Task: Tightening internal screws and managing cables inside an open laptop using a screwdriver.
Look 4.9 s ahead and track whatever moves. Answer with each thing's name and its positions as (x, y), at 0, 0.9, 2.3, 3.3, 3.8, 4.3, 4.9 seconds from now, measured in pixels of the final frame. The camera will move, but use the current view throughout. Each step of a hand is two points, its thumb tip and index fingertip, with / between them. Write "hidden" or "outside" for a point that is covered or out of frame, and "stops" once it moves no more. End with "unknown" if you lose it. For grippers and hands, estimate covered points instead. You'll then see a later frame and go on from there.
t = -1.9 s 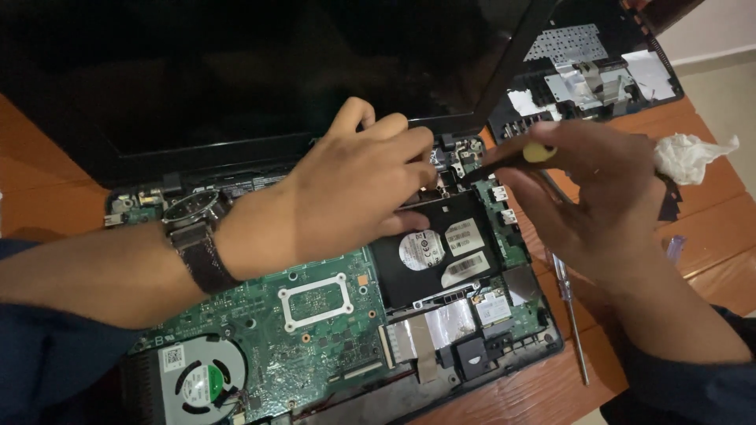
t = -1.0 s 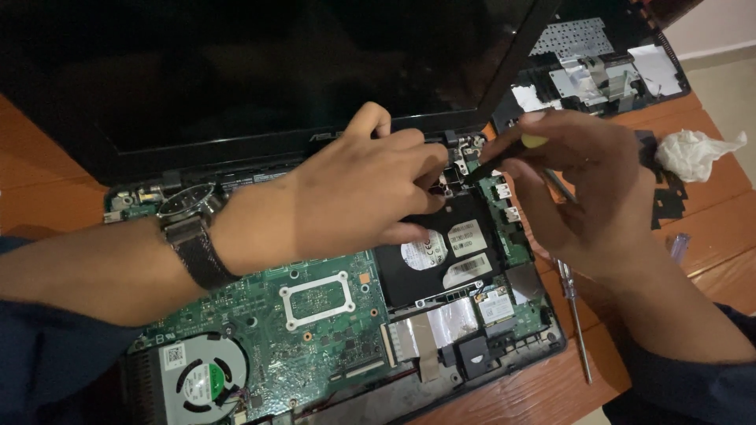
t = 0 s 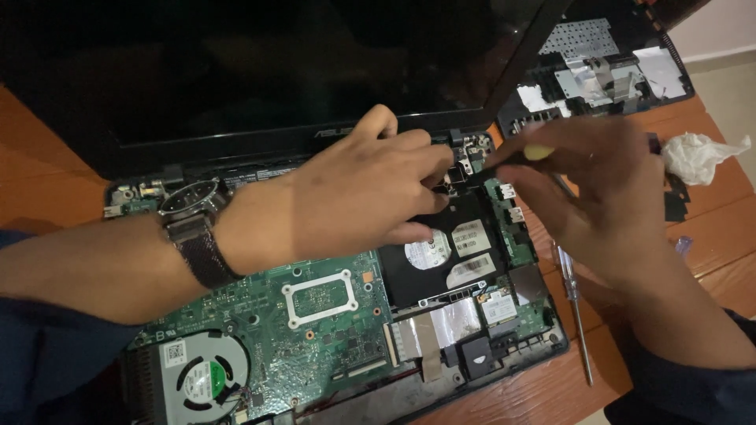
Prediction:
black screwdriver with yellow cap: (506, 164) (517, 170) (544, 156) (510, 154) (515, 152) (520, 160) (532, 170)
left hand: (425, 246)/(416, 216) (427, 247)/(414, 219) (412, 222)/(398, 246) (409, 218)/(396, 247) (411, 220)/(397, 248) (417, 224)/(398, 251) (444, 200)/(409, 234)
right hand: (492, 166)/(494, 161) (480, 166)/(534, 148) (524, 178)/(540, 152) (499, 177)/(535, 121) (488, 172)/(549, 122) (478, 163)/(505, 173) (482, 147)/(533, 203)

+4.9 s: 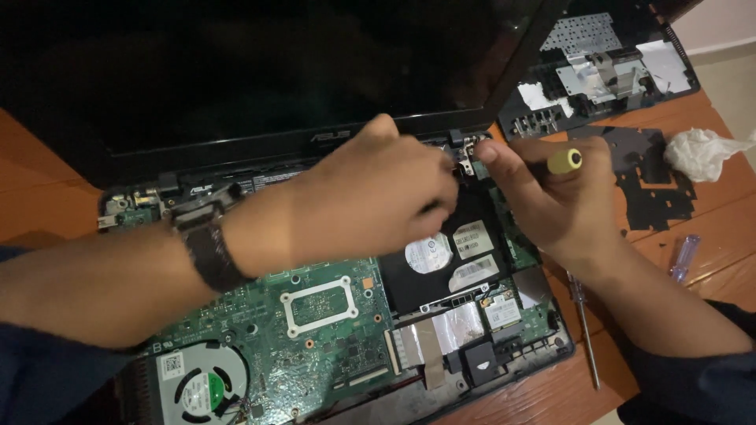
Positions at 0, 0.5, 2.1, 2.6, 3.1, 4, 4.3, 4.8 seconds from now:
black screwdriver with yellow cap: (534, 170) (525, 167) (520, 154) (515, 158) (524, 172) (560, 269) (553, 272) (558, 268)
left hand: (444, 202)/(410, 237) (457, 220)/(468, 165) (426, 249)/(432, 234) (418, 249)/(434, 229) (418, 261)/(435, 243) (431, 288)/(472, 286) (443, 281)/(455, 304) (445, 290)/(467, 291)
right hand: (483, 147)/(535, 204) (473, 178)/(525, 189) (516, 156)/(555, 124) (546, 149)/(501, 134) (503, 177)/(557, 152) (584, 284)/(550, 256) (657, 291)/(564, 279) (591, 284)/(544, 251)

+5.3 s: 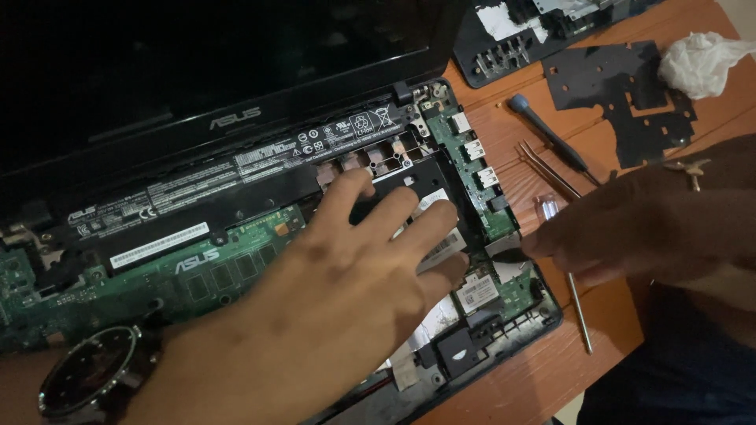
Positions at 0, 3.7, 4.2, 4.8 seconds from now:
black screwdriver with yellow cap: (529, 253) hidden (553, 275) (544, 263)
left hand: (406, 285)/(426, 296) (518, 298)/(479, 282) (504, 285)/(484, 286) (482, 276)/(490, 289)
right hand: (562, 236)/(545, 244) (579, 284)/(590, 296) (535, 291)/(511, 255) (567, 261)/(586, 268)

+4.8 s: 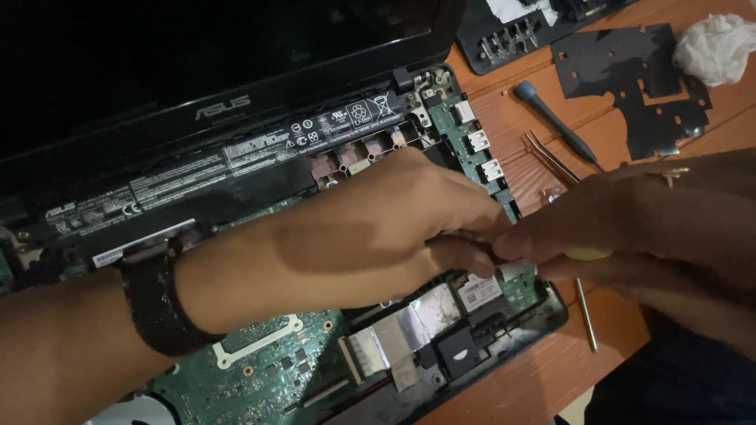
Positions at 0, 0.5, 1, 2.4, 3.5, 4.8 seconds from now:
black screwdriver with yellow cap: (546, 253) (515, 245) hidden (558, 238) (543, 242) hidden
left hand: (482, 268)/(490, 282) (498, 272)/(503, 261) (502, 283)/(473, 283) (521, 272)/(509, 274) (542, 273)/(519, 240) (529, 281)/(528, 254)
right hand: (569, 251)/(588, 258) (520, 286)/(491, 214) (416, 276)/(403, 271) (577, 243)/(567, 249) (615, 262)/(592, 250) unknown

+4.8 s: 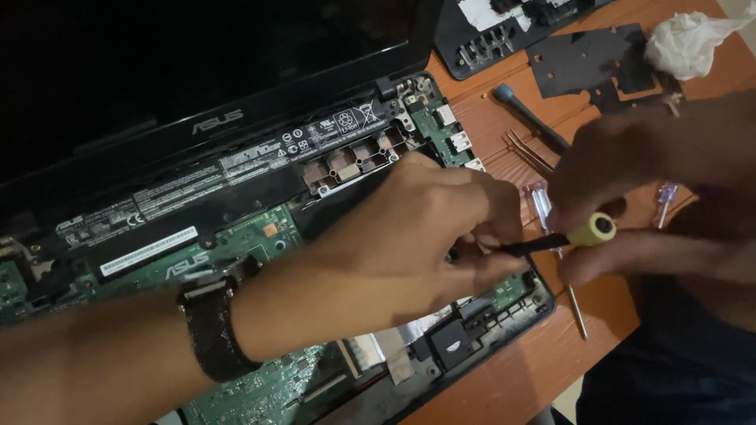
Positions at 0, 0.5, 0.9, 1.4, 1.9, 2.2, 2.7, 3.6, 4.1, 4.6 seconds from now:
black screwdriver with yellow cap: hidden hidden hidden (556, 226) (522, 226) (466, 282) (484, 290) (464, 337) (441, 303) (430, 301)
left hand: (514, 275)/(511, 249) (519, 281)/(535, 268) (530, 280)/(505, 265) (497, 262)/(509, 229) (435, 223)/(429, 211) (399, 274)/(421, 216) (390, 244)/(411, 218) (359, 292)/(364, 304) (393, 330)/(374, 319) (399, 348)/(394, 326)

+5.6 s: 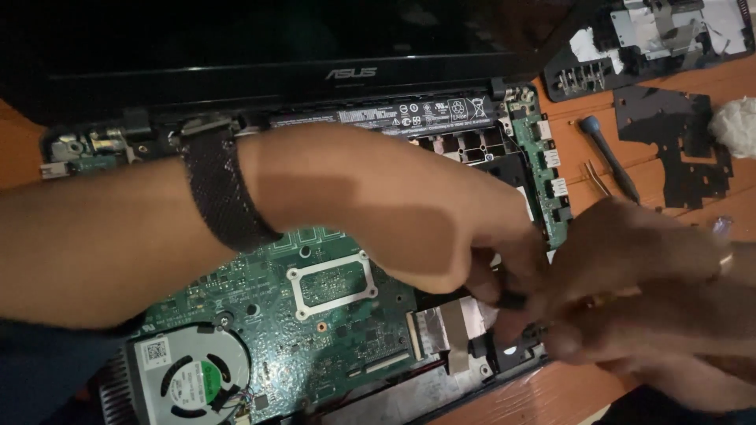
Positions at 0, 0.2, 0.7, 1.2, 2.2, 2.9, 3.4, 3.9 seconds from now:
black screwdriver with yellow cap: (522, 303) (554, 307) (547, 293) (551, 293) (552, 282) (463, 215) (363, 139) (346, 154)
left hand: (474, 275)/(500, 336) (529, 353)/(529, 315) (518, 289)/(534, 324) (499, 198)/(522, 236) (470, 160)/(484, 171) outside (289, 90)/(345, 109) (314, 212)/(340, 205)
right hand: (597, 347)/(568, 322) (573, 380)/(557, 318) (601, 356)/(572, 296) (571, 317)/(569, 263) (572, 302)/(565, 250) unknown

